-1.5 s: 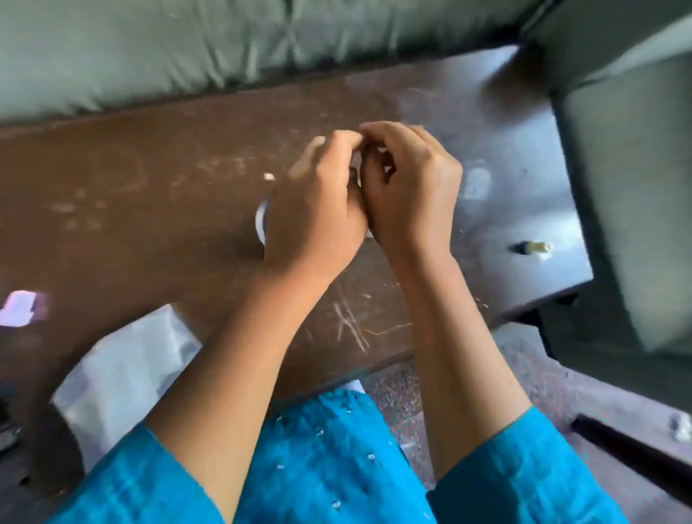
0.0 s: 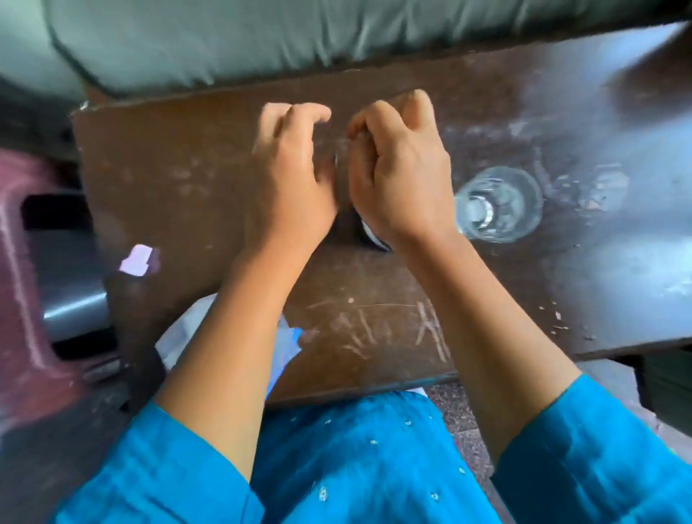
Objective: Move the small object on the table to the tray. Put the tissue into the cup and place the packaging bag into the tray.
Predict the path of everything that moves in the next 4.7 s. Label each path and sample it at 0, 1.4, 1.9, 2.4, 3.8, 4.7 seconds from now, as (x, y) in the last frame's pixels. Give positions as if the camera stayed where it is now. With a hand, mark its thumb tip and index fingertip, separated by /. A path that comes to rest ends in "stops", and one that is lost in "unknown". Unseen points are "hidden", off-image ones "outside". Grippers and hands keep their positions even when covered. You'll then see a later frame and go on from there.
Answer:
small purple object: (136, 260) outside outside hidden hidden hidden
clear zip bag with blue seal: (205, 335) (205, 335) (205, 335) (205, 335) (205, 335) (237, 366)
left hand: (318, 157)/(325, 117) outside outside outside (276, 248)/(274, 236) (241, 292)/(242, 274)
right hand: (362, 128)/(357, 127) outside outside outside (291, 243)/(290, 223) (284, 312)/(273, 306)

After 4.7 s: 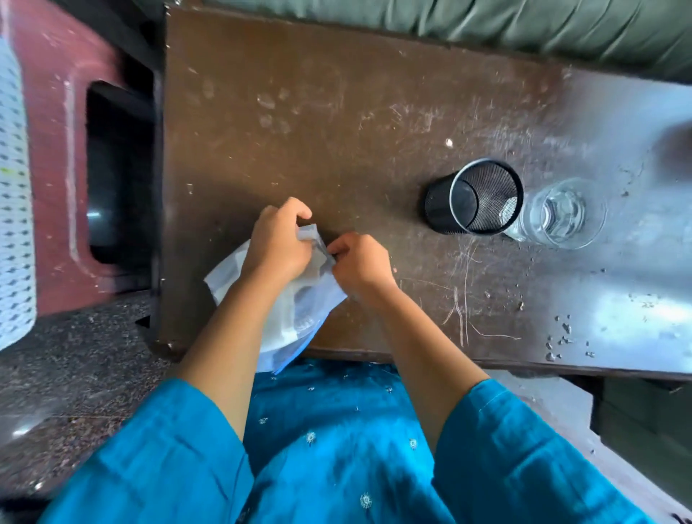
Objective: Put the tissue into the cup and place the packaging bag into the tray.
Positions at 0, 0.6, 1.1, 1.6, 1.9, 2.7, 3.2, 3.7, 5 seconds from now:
clear zip bag with blue seal: (283, 303) (307, 188) hidden hidden hidden hidden hidden hidden (460, 118)
left hand: (304, 234)/(308, 216) (286, 163)/(293, 83) unknown
right hand: (340, 263)/(328, 255) (375, 110)/(388, 98) unknown

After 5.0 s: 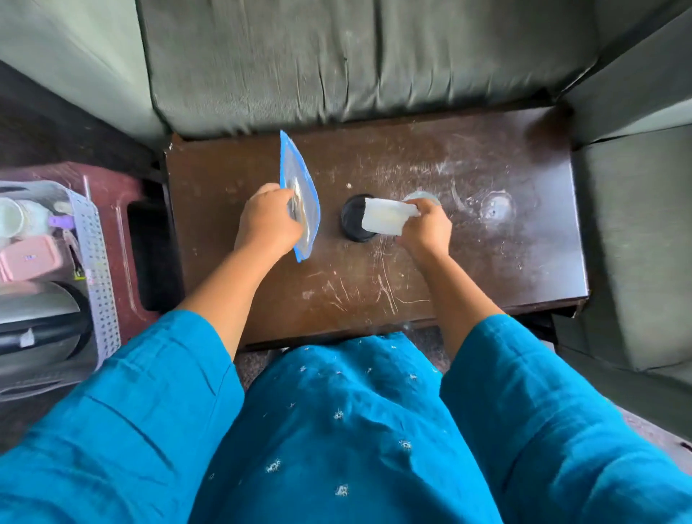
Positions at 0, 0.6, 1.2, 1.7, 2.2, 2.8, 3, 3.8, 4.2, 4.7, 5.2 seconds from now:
clear zip bag with blue seal: (299, 198) (327, 197) (308, 20) outside (296, 21) (285, 32) (287, 13) (290, 43) outside (96, 113) (52, 219)
folded white tissue: (387, 216) (364, 221) (370, 217) stops
left hand: (286, 223)/(287, 200) (288, 211)/(313, 197) outside outside outside outside outside (124, 68)/outside (109, 53)/outside outside outside
right hand: (413, 228)/(404, 205) (358, 211)/(387, 166) outside outside outside outside outside outside outside (67, 115)/(9, 63) outside

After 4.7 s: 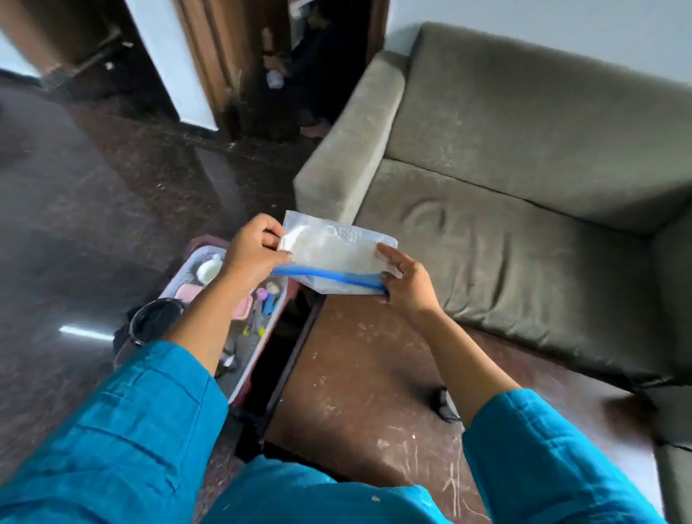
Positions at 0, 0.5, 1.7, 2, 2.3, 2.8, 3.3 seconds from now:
clear zip bag with blue seal: (335, 254) (238, 285) (203, 290) (203, 290) (203, 290) hidden hidden
left hand: (285, 261)/(284, 242) (176, 283)/(180, 273) (250, 297)/(254, 286) (348, 332)/(355, 315) (444, 399)/(449, 354) (454, 431)/(476, 383) (456, 426)/(472, 381)
right hand: (387, 274)/(378, 246) (255, 289)/(254, 272) (256, 308)/(268, 285) (350, 339)/(361, 314) (466, 399)/(489, 375) (492, 443)/(512, 398) (501, 438)/(502, 392)

